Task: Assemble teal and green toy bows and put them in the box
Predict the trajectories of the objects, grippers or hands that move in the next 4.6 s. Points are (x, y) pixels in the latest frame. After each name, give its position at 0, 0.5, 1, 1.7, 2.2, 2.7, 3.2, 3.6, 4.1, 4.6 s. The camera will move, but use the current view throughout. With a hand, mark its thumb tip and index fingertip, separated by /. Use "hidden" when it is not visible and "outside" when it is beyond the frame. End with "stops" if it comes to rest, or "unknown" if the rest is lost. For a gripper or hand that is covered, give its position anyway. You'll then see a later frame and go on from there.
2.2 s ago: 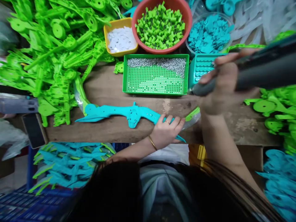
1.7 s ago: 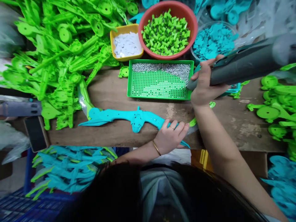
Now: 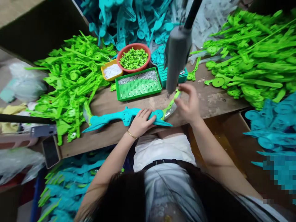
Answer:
teal and green toy bow: (127, 116) (117, 111) (131, 107) (101, 91) (93, 99) (103, 103) (105, 103) (114, 99) (118, 112) (146, 113)
left hand: (155, 124)/(154, 116) (167, 114)/(169, 106) (126, 111)/(120, 99) (158, 86)/(146, 55) (126, 90)/(138, 84) (153, 98)/(154, 92) (156, 88)/(151, 86) (159, 117)/(155, 91) (149, 110)/(148, 102) (158, 115)/(155, 111)
right hand: (170, 103)/(174, 88) (182, 117)/(184, 108) (199, 94)/(198, 84) (171, 107)/(166, 98) unknown

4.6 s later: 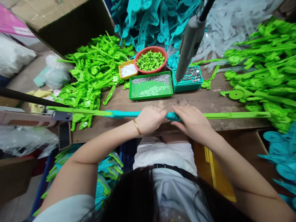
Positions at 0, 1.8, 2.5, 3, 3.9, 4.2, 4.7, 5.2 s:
teal and green toy bow: (155, 115) (169, 114) (166, 114) (161, 112) (172, 114) (181, 111) (185, 110) (164, 118)
left hand: (167, 119)/(164, 115) (120, 124)/(117, 119) (120, 130)/(119, 121) (119, 128)/(118, 122) (117, 126)/(120, 125) (119, 127)/(121, 124) (139, 128)/(137, 124) (121, 129)/(115, 134)
right hand: (175, 120)/(173, 110) (160, 123)/(156, 114) (123, 126)/(124, 124) (120, 124)/(121, 126) (173, 118)/(172, 110) (140, 128)/(140, 123) (139, 127)/(139, 123) (183, 117)/(183, 110)

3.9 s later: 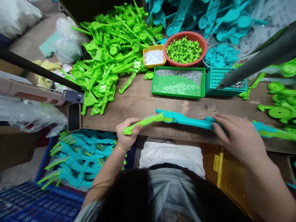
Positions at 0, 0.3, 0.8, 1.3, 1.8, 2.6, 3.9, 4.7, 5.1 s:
teal and green toy bow: (213, 124) (232, 124) (230, 122) (190, 122) (108, 124) (104, 121) (119, 119) (65, 178) (84, 159)
left hand: (141, 123)/(142, 121) (147, 126)/(146, 121) (163, 128)/(160, 123) (140, 124)/(133, 128) (114, 130)/(96, 126) (108, 125)/(99, 117) (124, 120)/(113, 113) (63, 177)/(60, 181) (99, 155)/(96, 157)
right hand: (205, 126)/(204, 116) (164, 128)/(163, 122) (162, 127)/(161, 122) (217, 126)/(217, 119) (183, 59)/(180, 54) (152, 57)/(154, 55) (122, 99)/(125, 98) unknown

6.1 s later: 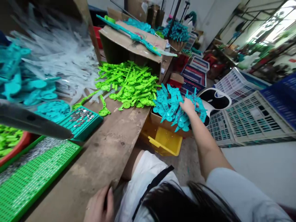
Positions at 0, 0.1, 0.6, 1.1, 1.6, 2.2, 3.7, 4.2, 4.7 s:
teal bow half shell: hidden (196, 103) (196, 109) (195, 107) (195, 100) (208, 97) (217, 89) (210, 96) (192, 112)
left hand: (111, 190)/(111, 184) (110, 190)/(110, 185) (111, 190)/(111, 183) (112, 190)/(111, 185) (112, 191)/(111, 184) (112, 191)/(112, 183) (112, 191)/(111, 185) (112, 190)/(112, 185) (143, 186)/(141, 174)
right hand: (181, 102)/(184, 100) (190, 104)/(196, 103) (193, 109)/(196, 109) (183, 109)/(191, 106) (191, 104)/(200, 99) (204, 101)/(212, 97) (205, 97)/(218, 87) unknown

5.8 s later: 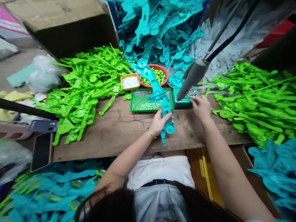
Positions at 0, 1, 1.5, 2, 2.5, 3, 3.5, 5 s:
teal bow half shell: (158, 94) (162, 96) (163, 99) (162, 97) (162, 98) (163, 99) (156, 109) (156, 126)
thin LED wire string: (134, 120) (138, 117) (138, 118) (136, 118) (136, 118) (132, 120) (133, 120) (139, 131)
left hand: (174, 113)/(168, 113) (177, 117)/(170, 115) (177, 118)/(170, 115) (177, 117)/(170, 115) (176, 118)/(170, 115) (176, 121)/(173, 117) (145, 126)/(142, 122) (133, 119)/(137, 114)
right hand: (191, 98)/(191, 98) (191, 99)/(192, 100) (184, 109)/(181, 106) (194, 100)/(193, 99) (172, 117)/(170, 116) (171, 118)/(172, 114) (174, 124)/(173, 118) (172, 133)/(172, 131)

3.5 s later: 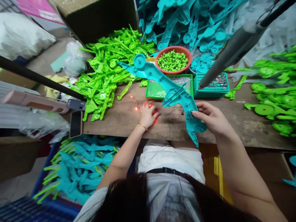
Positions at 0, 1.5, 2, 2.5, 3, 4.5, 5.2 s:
teal bow half shell: (173, 94) (172, 112) (172, 112) (172, 112) (172, 112) (169, 119) (168, 118)
thin LED wire string: (147, 107) (153, 116) (156, 112) (179, 116) (187, 111) (205, 115) (205, 115)
left hand: (159, 113)/(156, 109) (148, 104)/(152, 100) (153, 106)/(158, 101) (180, 108)/(187, 104) (181, 99)/(191, 100) (166, 123)/(166, 120) (166, 123)/(166, 121)
right hand: (192, 113)/(191, 107) (188, 123)/(189, 121) (186, 126)/(184, 122) (192, 119)/(193, 110) (221, 126)/(221, 113) (180, 118)/(181, 119) (177, 118)/(179, 121)

